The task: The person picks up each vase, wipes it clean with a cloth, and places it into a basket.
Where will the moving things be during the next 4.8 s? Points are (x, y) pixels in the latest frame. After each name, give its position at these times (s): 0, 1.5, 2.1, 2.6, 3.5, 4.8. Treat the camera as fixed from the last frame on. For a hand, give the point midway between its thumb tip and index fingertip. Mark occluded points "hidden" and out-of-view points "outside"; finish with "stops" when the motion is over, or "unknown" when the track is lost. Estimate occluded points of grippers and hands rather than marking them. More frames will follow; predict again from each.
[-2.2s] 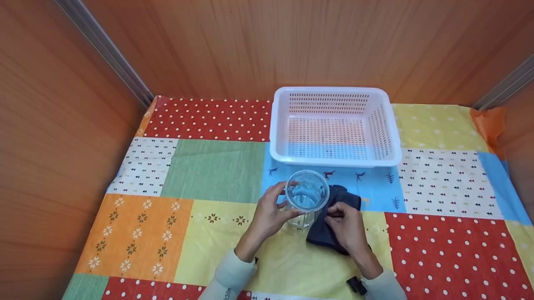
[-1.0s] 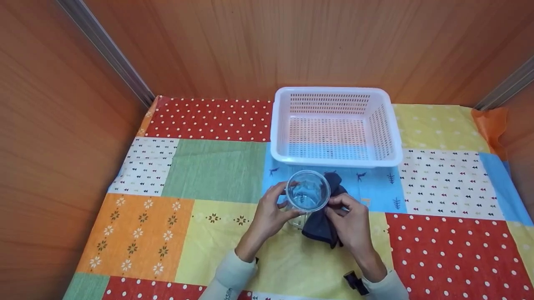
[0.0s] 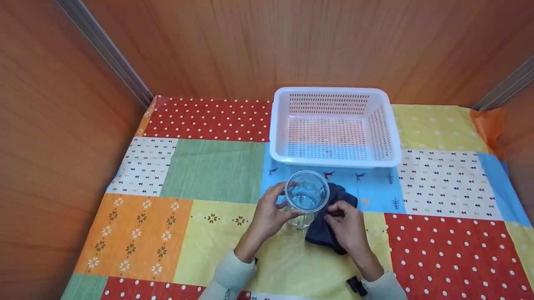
right hand: (322, 216) (321, 210) (320, 208) (319, 209) stops

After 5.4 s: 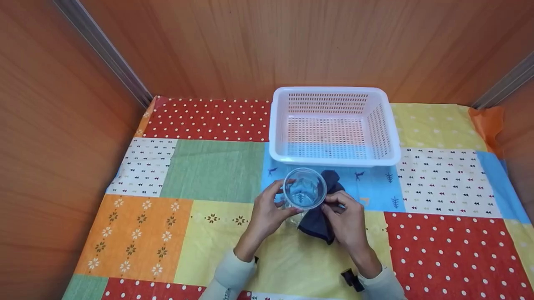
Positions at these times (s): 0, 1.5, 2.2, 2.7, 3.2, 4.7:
right hand: (318, 204) (321, 214) (320, 213) (320, 210) (318, 203) (320, 213)

